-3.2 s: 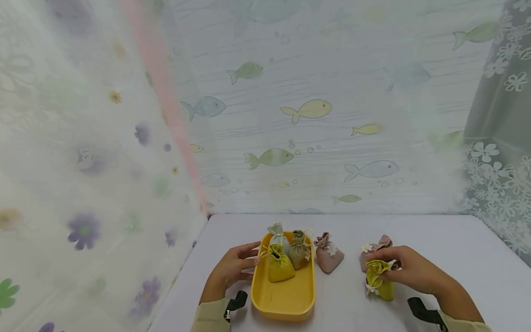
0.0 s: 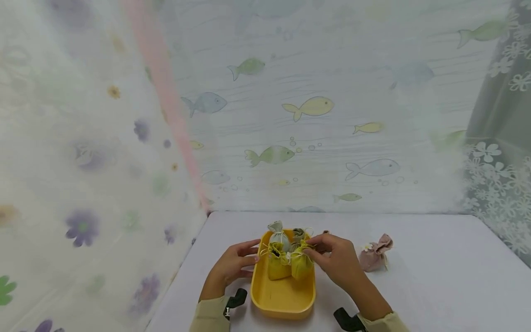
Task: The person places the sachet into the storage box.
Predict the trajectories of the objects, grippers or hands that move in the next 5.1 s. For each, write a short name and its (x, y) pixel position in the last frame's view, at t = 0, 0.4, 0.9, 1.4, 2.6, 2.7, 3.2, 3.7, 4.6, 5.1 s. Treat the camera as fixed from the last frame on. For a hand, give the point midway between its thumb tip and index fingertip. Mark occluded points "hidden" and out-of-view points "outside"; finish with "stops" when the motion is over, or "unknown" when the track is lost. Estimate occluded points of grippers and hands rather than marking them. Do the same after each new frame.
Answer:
pink sachet with white flower: (326, 233) (326, 233) (326, 233) (326, 233) (326, 233) (326, 233) (327, 248) (329, 252) stops
right hand: (302, 248) (302, 251) (298, 257) (299, 258) (319, 237) (320, 237) (322, 239) (324, 241) (329, 235) (331, 230)

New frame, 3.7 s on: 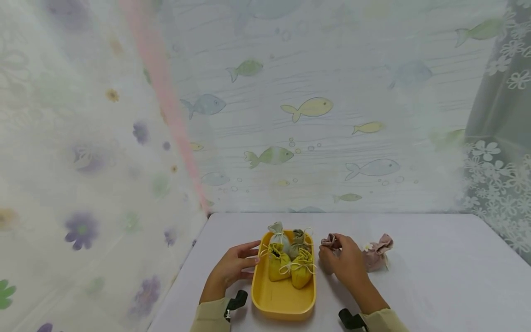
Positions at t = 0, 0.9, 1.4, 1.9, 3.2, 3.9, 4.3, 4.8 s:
pink sachet with white flower: (329, 252) (330, 253) (331, 250) (329, 249) (297, 277) (281, 288) (278, 292) (277, 293)
right hand: (324, 241) (329, 236) (331, 231) (328, 230) (288, 259) (276, 274) (273, 278) (271, 281)

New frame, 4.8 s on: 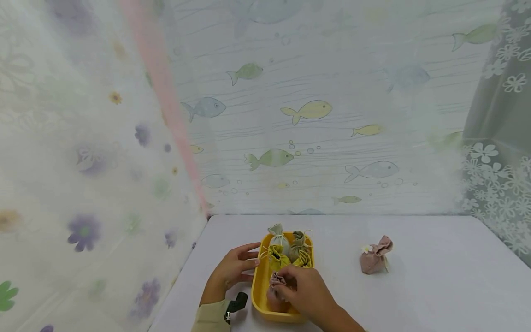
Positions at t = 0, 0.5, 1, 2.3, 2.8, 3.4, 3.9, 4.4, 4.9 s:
right hand: (271, 282) (274, 280) (291, 269) (354, 236) (365, 239) (375, 244) (371, 242) (369, 237) (359, 234)

